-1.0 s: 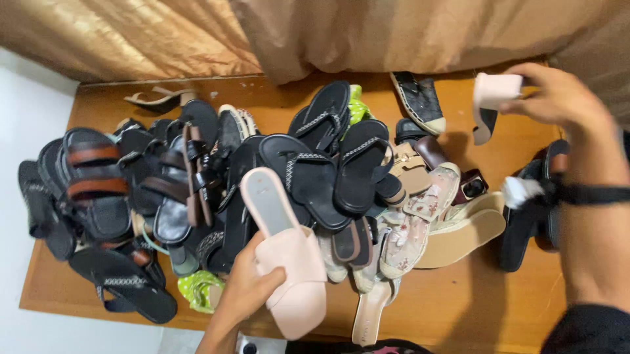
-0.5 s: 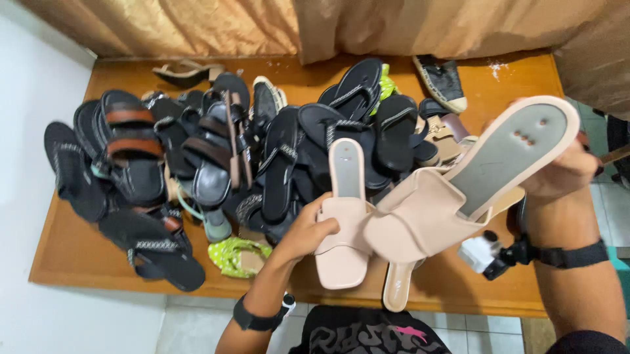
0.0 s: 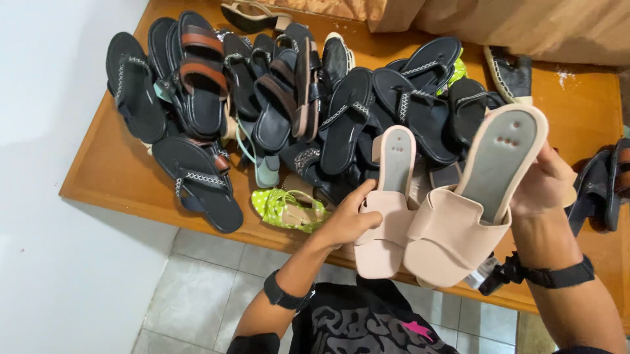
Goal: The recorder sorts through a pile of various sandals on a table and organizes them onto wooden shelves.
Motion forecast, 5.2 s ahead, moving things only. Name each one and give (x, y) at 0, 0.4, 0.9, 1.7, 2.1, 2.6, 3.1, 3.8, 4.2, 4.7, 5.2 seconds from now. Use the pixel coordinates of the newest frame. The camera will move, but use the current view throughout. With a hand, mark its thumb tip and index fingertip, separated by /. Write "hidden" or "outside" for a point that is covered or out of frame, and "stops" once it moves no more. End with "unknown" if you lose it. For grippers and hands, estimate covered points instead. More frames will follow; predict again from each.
pale pink block-heel mule: (388, 205) (384, 197) (393, 216) (393, 230) (396, 253) (406, 264) (427, 243) outside outside outside outside
pale pink block-heel mule: (477, 197) (467, 187) (426, 186) (422, 197) (407, 209) (403, 220) (403, 233) outside outside outside outside
left hand: (380, 218)/(386, 188) (384, 221)/(385, 191) (379, 195)/(380, 181) (374, 198)/(382, 184) (388, 210)/(386, 190) (394, 225)/(386, 201) (395, 244)/(387, 218) outside outside outside outside
right hand: (545, 139)/(503, 124) (566, 153)/(531, 137) (494, 219)/(509, 177) (426, 256)/(455, 233) (419, 270)/(437, 245) (429, 288)/(429, 261) (433, 296)/(445, 269) outside outside outside outside

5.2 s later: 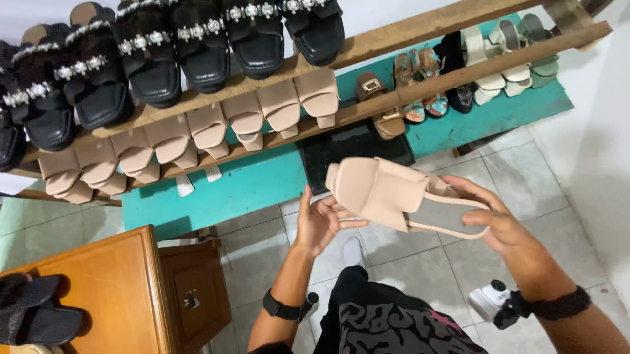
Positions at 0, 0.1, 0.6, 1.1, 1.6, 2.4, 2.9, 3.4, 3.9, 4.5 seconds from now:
pale pink block-heel mule: (425, 184) (430, 171) (421, 145) (408, 101) (367, 59) hidden hidden hidden (358, 85) hidden
pale pink block-heel mule: (406, 200) (411, 186) (442, 147) (431, 94) (396, 47) (353, 52) (355, 49) (360, 41) stops
left hand: (308, 192)/(346, 193) (303, 173)/(337, 182) (399, 192)/(403, 180) (405, 142)/(404, 141) (390, 95)/(384, 94) (360, 77)/(351, 79) (355, 79)/(348, 78) (357, 80)/(348, 79) (348, 103)/(334, 101) (277, 224)/(269, 220)
right hand: (464, 218)/(444, 180) (471, 201)/(446, 167) (461, 140)/(441, 119) (443, 74)/(432, 81) (394, 76)/(384, 77) (356, 64)/(355, 65) (356, 65)/(353, 63) (360, 65)/(356, 66) (370, 68)/(374, 53) (350, 96)/(339, 78)

